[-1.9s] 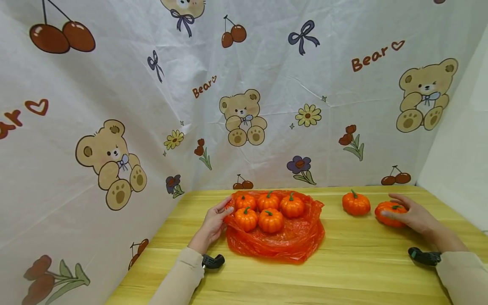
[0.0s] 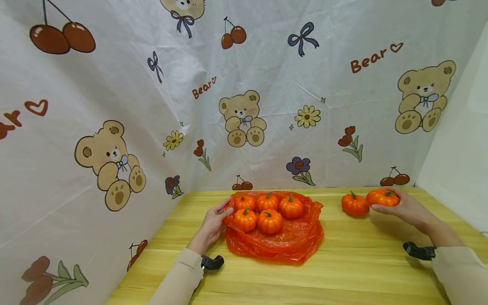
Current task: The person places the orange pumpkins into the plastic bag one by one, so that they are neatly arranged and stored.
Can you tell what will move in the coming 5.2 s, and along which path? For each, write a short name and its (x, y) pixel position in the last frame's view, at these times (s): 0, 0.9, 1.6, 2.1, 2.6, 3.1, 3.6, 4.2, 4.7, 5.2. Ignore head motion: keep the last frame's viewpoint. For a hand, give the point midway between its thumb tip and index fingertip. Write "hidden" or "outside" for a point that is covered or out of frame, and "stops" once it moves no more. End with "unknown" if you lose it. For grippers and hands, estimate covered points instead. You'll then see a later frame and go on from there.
small orange pumpkin: (383, 199) (349, 196) (330, 199) (317, 199) (299, 206) (295, 214) (297, 221) stops
right hand: (384, 197) (348, 195) (328, 199) (317, 200) (301, 206) (298, 215) (300, 222) (301, 219) (309, 211) (321, 200)

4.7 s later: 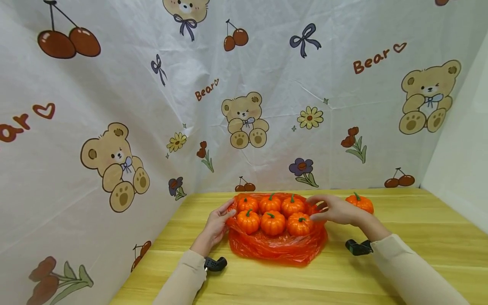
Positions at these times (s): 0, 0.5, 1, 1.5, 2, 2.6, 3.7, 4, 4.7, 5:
small orange pumpkin: (360, 205) (360, 205) (360, 205) (360, 205) (358, 205) (358, 204) (337, 192) (329, 194) (299, 206) (290, 214)
right hand: (312, 212) (324, 201) (341, 192) (355, 195) (361, 202) (362, 204) (338, 192) (330, 195) (302, 207) (293, 216)

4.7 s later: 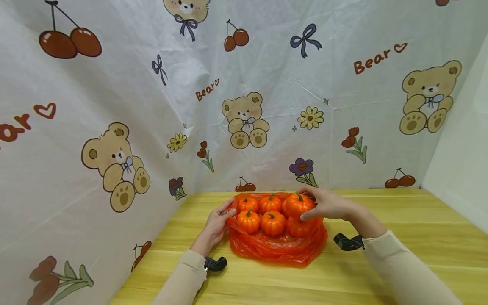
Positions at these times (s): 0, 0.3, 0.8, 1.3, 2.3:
small orange pumpkin: (300, 206) (290, 214) (283, 224) (280, 232) (279, 240)
right hand: (302, 208) (293, 217) (287, 226) (284, 235) (286, 240)

